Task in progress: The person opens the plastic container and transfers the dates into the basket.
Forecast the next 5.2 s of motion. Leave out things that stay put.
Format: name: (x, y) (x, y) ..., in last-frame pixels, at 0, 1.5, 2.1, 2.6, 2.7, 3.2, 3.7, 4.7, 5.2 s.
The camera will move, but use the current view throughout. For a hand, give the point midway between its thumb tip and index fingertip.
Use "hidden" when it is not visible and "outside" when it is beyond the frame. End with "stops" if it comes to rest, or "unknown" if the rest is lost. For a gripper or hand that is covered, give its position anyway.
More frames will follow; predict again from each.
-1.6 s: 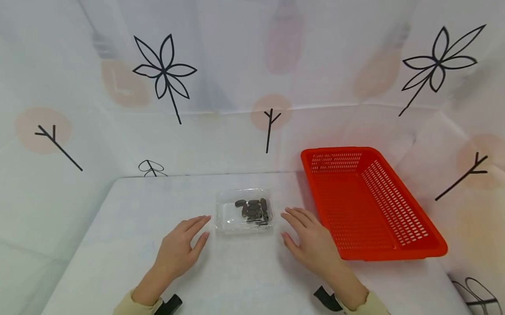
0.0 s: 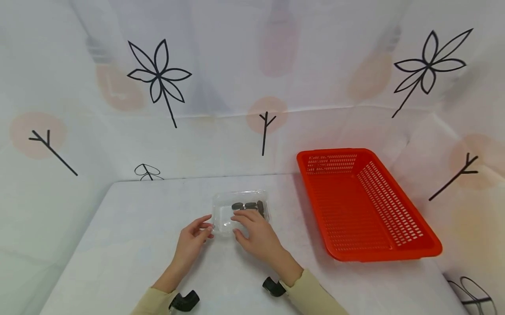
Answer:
right hand: (239, 226) (222, 228) (222, 228) (221, 225) (221, 223) (224, 226) (241, 226) (244, 226) (258, 222)

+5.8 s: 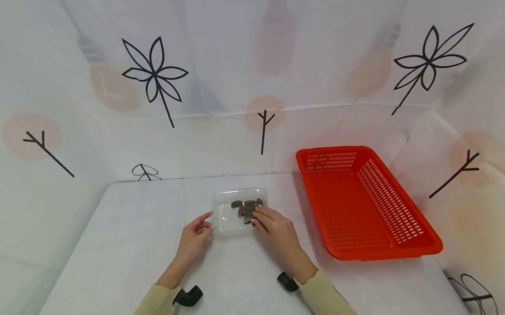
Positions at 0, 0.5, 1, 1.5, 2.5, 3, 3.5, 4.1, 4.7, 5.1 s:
left hand: (218, 222) (219, 222) (218, 223) (220, 222) (220, 222) (220, 222) (221, 222) (221, 219) (220, 213) (222, 212)
right hand: (260, 219) (262, 215) (263, 211) (261, 199) (267, 175) (270, 169) (270, 169) (264, 180) (251, 190) (245, 197)

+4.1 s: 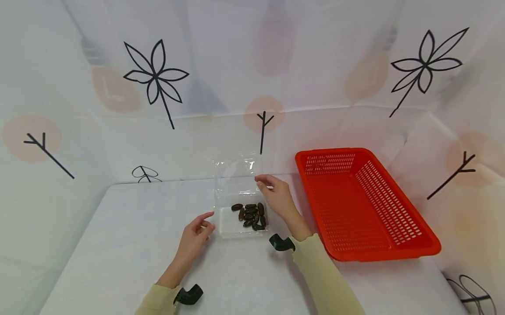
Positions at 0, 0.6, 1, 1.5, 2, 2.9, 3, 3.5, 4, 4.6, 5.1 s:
right hand: (263, 181) (250, 191) (244, 198) (243, 203) (242, 207) (241, 212) (241, 213) (240, 214) (239, 212) (239, 208) (240, 201)

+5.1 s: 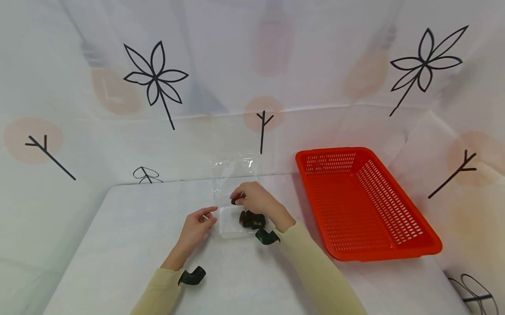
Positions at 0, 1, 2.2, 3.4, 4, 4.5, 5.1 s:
dark brown date: (235, 200) (267, 181) (338, 186) (325, 220) stops
right hand: (241, 201) (271, 182) (342, 186) (338, 184) (314, 184) (286, 194) (265, 201)

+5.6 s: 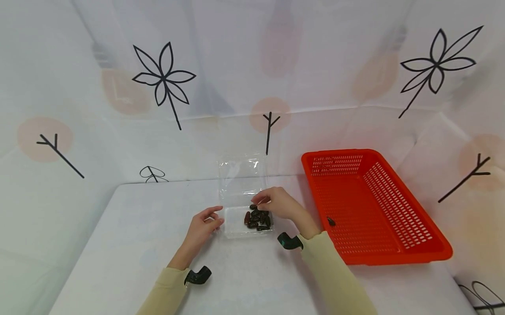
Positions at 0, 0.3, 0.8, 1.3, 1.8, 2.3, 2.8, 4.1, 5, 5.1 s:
reddish-brown date: (247, 218) (247, 218) (247, 218) (247, 218) (247, 219) (247, 221) (247, 222) (241, 208) (255, 192) (258, 191)
right hand: (262, 206) (258, 206) (252, 211) (251, 215) (252, 218) (254, 221) (254, 223) (248, 210) (262, 194) (265, 193)

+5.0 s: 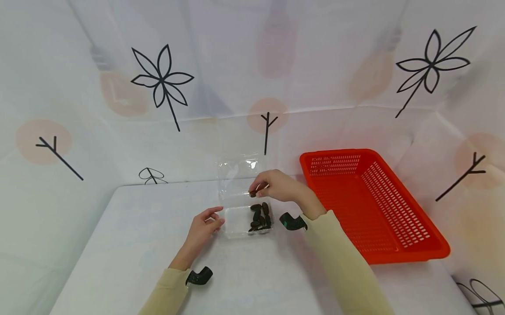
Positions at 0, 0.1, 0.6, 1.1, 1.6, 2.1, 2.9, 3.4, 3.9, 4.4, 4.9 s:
reddish-brown date: (253, 192) (256, 192) (282, 184) (310, 181) (326, 188) (327, 193) (327, 214) stops
right hand: (260, 195) (263, 193) (289, 185) (318, 182) (334, 191) (335, 195) (335, 186) (318, 183) (282, 191) (264, 203) (258, 214)

